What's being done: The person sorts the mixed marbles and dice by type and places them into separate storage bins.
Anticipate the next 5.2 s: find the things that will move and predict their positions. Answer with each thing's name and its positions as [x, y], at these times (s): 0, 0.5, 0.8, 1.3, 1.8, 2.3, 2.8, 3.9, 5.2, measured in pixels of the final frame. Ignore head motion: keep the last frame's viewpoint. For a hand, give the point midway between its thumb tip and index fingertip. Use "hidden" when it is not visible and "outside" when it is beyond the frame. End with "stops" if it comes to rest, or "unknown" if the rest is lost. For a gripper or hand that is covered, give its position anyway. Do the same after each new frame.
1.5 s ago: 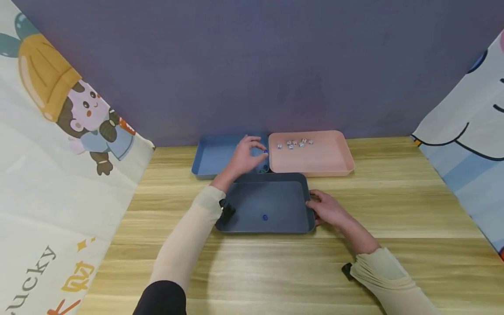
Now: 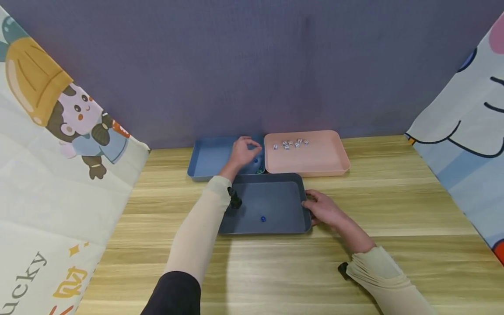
blue glass marble: [263, 219] [263, 219] [263, 219] [263, 219] [263, 219] [263, 219] [265, 219] [260, 194] [258, 150]
left hand: [263, 148] [266, 150] [272, 158] [275, 185] [270, 212] [265, 221] [266, 223] [262, 197] [260, 152]

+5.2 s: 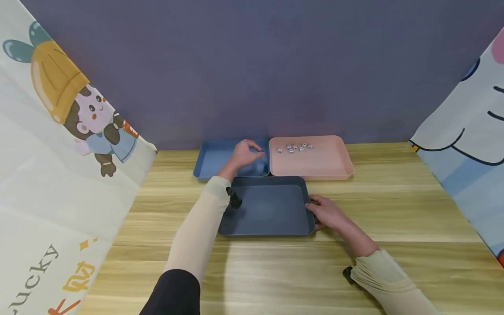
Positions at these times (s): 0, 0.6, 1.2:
blue glass marble: [263, 152] [262, 162] [268, 163]

